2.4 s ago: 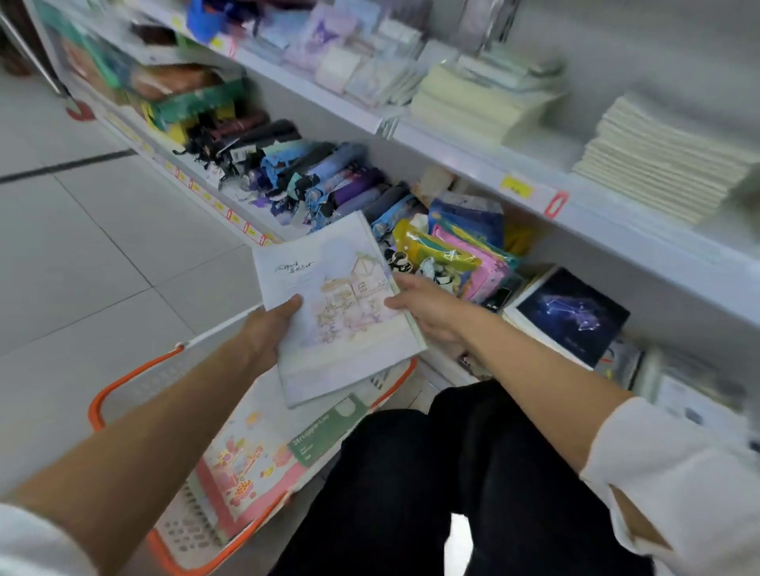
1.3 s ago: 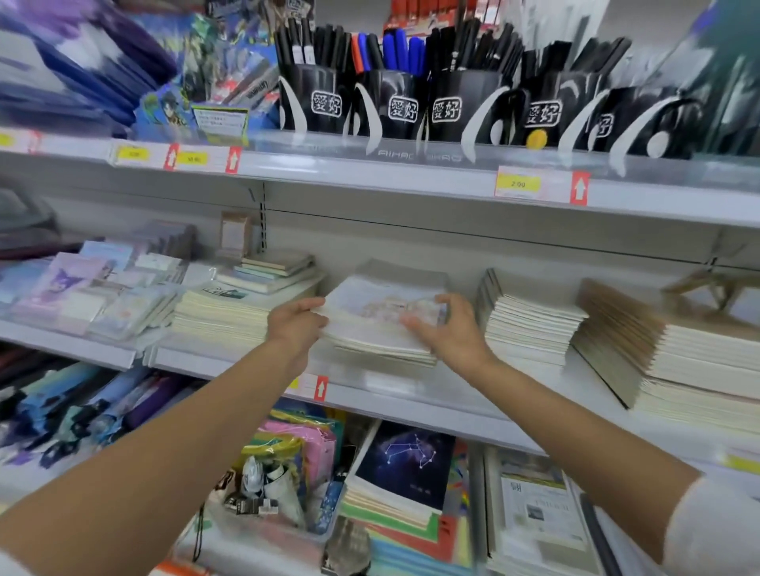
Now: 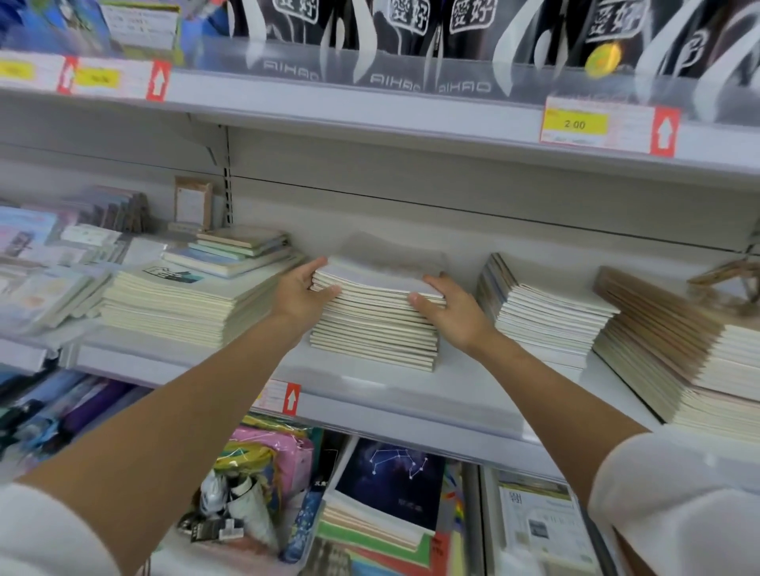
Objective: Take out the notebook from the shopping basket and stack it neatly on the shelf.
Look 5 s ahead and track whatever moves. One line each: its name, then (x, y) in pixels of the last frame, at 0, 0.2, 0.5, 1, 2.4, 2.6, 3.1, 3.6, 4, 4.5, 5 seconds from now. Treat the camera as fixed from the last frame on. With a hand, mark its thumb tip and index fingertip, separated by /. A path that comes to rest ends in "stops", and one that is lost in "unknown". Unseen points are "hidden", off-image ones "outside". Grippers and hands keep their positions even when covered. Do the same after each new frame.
green-and-white DREAM notebook bunched with pink notebook: outside outside outside outside outside outside outside outside (204, 459) (377, 283) (380, 267)
left hand: (338, 290)/(324, 260) (325, 303)/(314, 278) (189, 398)/(203, 395) outside outside outside outside outside (176, 446)/(181, 426) (308, 309)/(301, 282) (322, 285)/(320, 273)
right hand: (411, 295)/(423, 278) (390, 307)/(402, 274) (277, 403)/(278, 403) outside outside outside outside outside (315, 438)/(307, 414) (431, 282)/(440, 293) (408, 291)/(436, 291)

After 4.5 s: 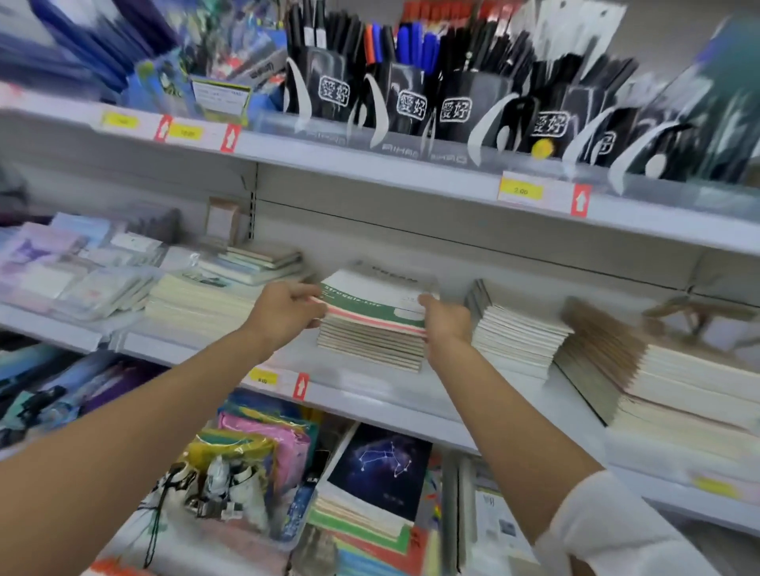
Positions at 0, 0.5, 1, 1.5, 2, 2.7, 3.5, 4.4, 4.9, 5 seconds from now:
green-and-white DREAM notebook bunched with pink notebook: (378, 295) (381, 284) (387, 279) (380, 279) (375, 293) stops
left hand: (323, 312)/(318, 292) (333, 295)/(332, 286) (344, 288)/(342, 283) (332, 303)/(328, 288) (89, 500)/(68, 508) outside outside outside outside outside
right hand: (420, 298)/(427, 308) (402, 304)/(425, 306) (410, 299)/(430, 302) (404, 304)/(425, 299) (169, 444)/(180, 458) outside outside outside outside outside

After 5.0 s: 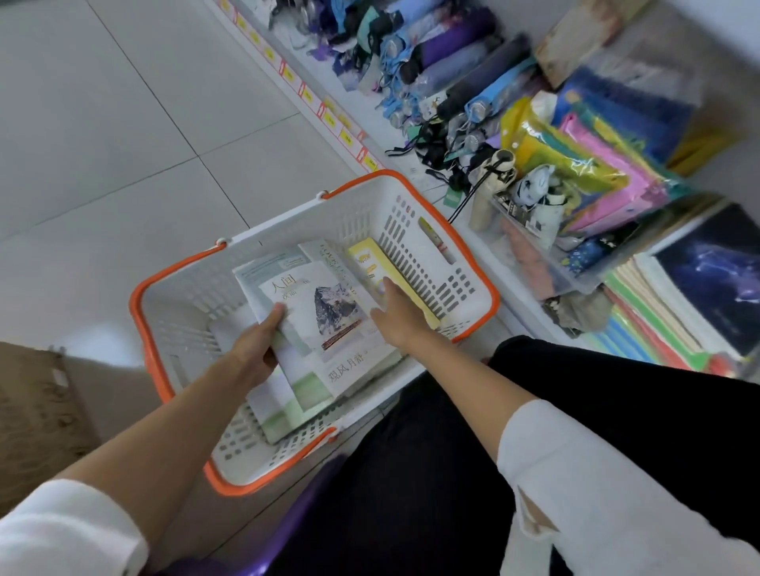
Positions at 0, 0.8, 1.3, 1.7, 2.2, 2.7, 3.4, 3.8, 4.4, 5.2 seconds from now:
white notebooks with mountain picture: (323, 316) (618, 186) outside outside outside outside outside outside stops
notebooks with green landscape cover: (305, 354) (305, 354) (305, 354) (305, 354) (305, 354) (305, 354) (305, 354) (305, 354) (305, 354) (290, 352)
left hand: (288, 307)/(298, 314) (532, 113)/(565, 136) outside outside outside outside outside outside (335, 215)/(332, 222) (286, 351)/(267, 368)
right hand: (372, 307)/(386, 275) (717, 215)/(703, 219) outside outside outside outside outside outside (425, 249)/(428, 243) (376, 328)/(393, 302)

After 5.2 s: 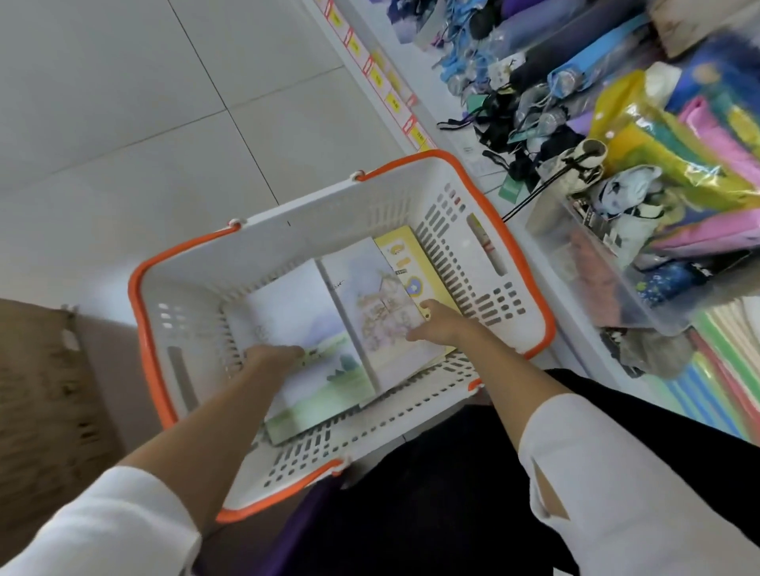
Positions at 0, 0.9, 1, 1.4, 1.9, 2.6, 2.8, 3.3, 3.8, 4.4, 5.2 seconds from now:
notebooks with green landscape cover: (303, 350) (351, 334) (356, 331) (422, 294) hidden hidden hidden hidden hidden hidden hidden
left hand: (299, 345)/(279, 358) (320, 314)/(315, 328) (326, 309)/(324, 320) (385, 251)/(381, 252) outside unknown
right hand: (402, 335)/(424, 304) (398, 319)/(406, 316) (408, 319)/(411, 318) (485, 282)/(498, 265) outside unknown

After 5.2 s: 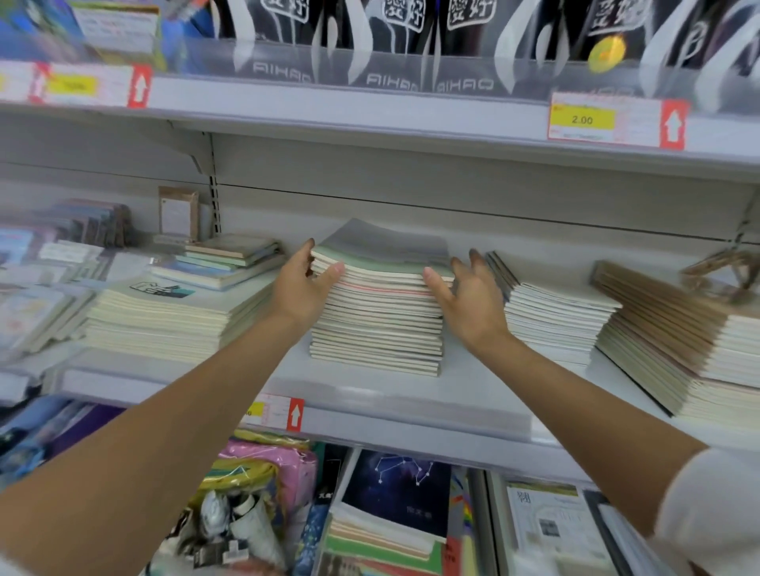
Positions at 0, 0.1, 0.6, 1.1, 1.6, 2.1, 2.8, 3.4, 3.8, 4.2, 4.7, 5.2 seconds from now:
yellow notebook bunch with cartoon girl: outside outside outside outside outside outside outside outside outside outside (308, 388) (401, 260)
left hand: (342, 266)/(315, 244) (333, 276)/(309, 259) outside outside outside outside outside outside outside outside (227, 373)/(233, 367) (331, 299)/(315, 280)
right hand: (427, 272)/(444, 274) (419, 278)/(431, 257) (148, 557)/outside outside outside outside outside outside outside outside (404, 394)/(398, 364) (457, 273)/(464, 285)

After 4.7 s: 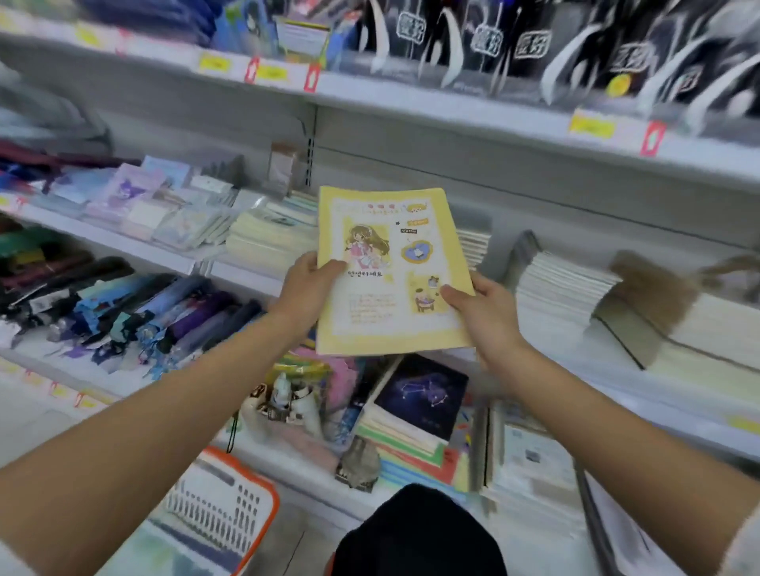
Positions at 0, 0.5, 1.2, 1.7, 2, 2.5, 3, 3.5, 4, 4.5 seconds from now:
yellow notebook bunch with cartoon girl: (392, 271) (452, 215) (443, 206) (444, 206) (442, 206) (443, 205) (442, 208) (442, 208) hidden hidden
left hand: (340, 263)/(340, 263) (404, 233)/(393, 221) (404, 211)/(383, 189) (403, 211)/(394, 197) (404, 209)/(399, 193) (410, 213)/(398, 193) (354, 266)/(346, 275) (189, 444)/(180, 457) outside outside
right hand: (444, 292)/(443, 275) (492, 228)/(496, 239) (472, 233)/(478, 233) (467, 232)/(485, 226) (467, 228)/(481, 217) (459, 231)/(478, 223) (415, 276)/(422, 249) (239, 439)/(255, 429) (160, 565)/(176, 538) outside

